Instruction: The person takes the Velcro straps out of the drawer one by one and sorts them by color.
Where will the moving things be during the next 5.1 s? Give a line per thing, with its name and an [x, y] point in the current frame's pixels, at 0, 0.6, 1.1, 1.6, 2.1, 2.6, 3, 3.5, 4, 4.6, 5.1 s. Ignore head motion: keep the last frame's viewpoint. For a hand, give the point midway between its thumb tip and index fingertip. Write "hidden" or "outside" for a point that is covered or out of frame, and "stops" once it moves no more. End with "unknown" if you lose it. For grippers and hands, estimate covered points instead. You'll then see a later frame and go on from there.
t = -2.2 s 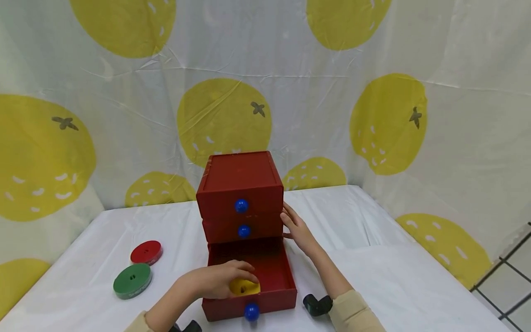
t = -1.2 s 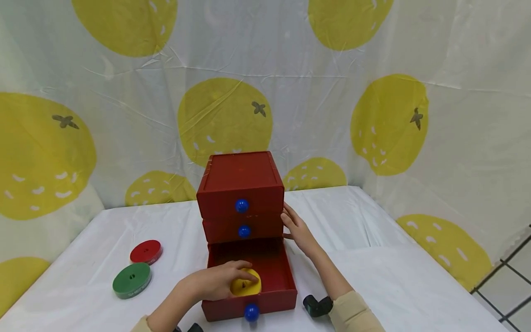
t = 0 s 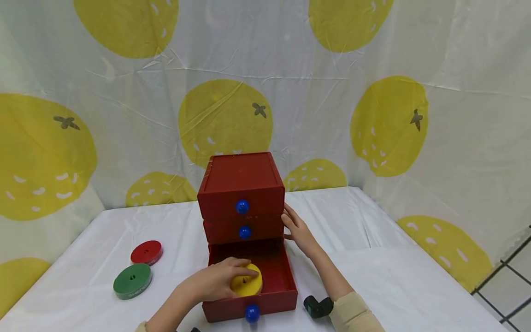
yellow Velcro strap roll: [246, 280] [242, 275] [235, 270] [229, 265] [215, 259] [194, 261] [179, 263] [165, 269] [151, 277] [139, 286] [127, 294]
left hand: [257, 290] [255, 282] [248, 278] [243, 272] [227, 267] [207, 268] [193, 269] [179, 276] [167, 281] [155, 290] [141, 296]

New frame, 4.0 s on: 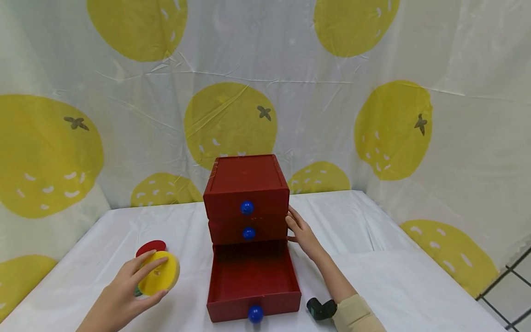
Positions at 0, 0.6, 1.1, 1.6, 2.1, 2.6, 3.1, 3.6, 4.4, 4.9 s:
yellow Velcro strap roll: [158, 275] [144, 284] [132, 292] [121, 302] [119, 308] [114, 315] [116, 315] stops
left hand: [172, 279] [161, 288] [147, 294] [136, 299] [134, 306] [131, 312] unknown

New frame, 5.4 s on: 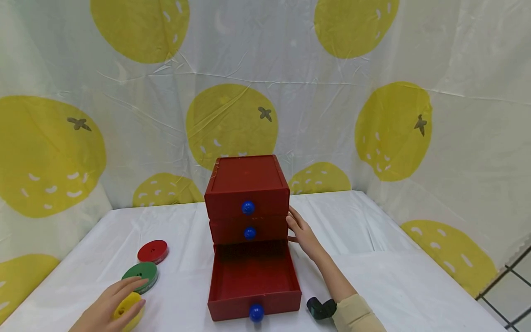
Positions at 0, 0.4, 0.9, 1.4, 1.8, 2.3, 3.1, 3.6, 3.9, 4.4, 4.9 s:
red drawer with blue knob: [254, 283] [254, 283] [254, 283] [254, 283] [254, 283] [254, 283] [254, 282] [252, 275] [251, 270] [251, 264] [251, 259]
left hand: [153, 296] [176, 293] [200, 295] [221, 309] [238, 329] outside outside outside [250, 319] [252, 303] [253, 290]

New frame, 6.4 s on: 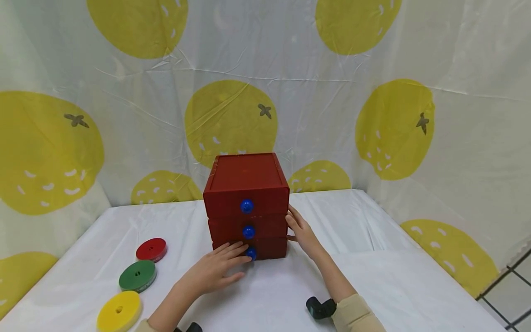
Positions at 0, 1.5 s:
left hand: [252, 269] [221, 259]

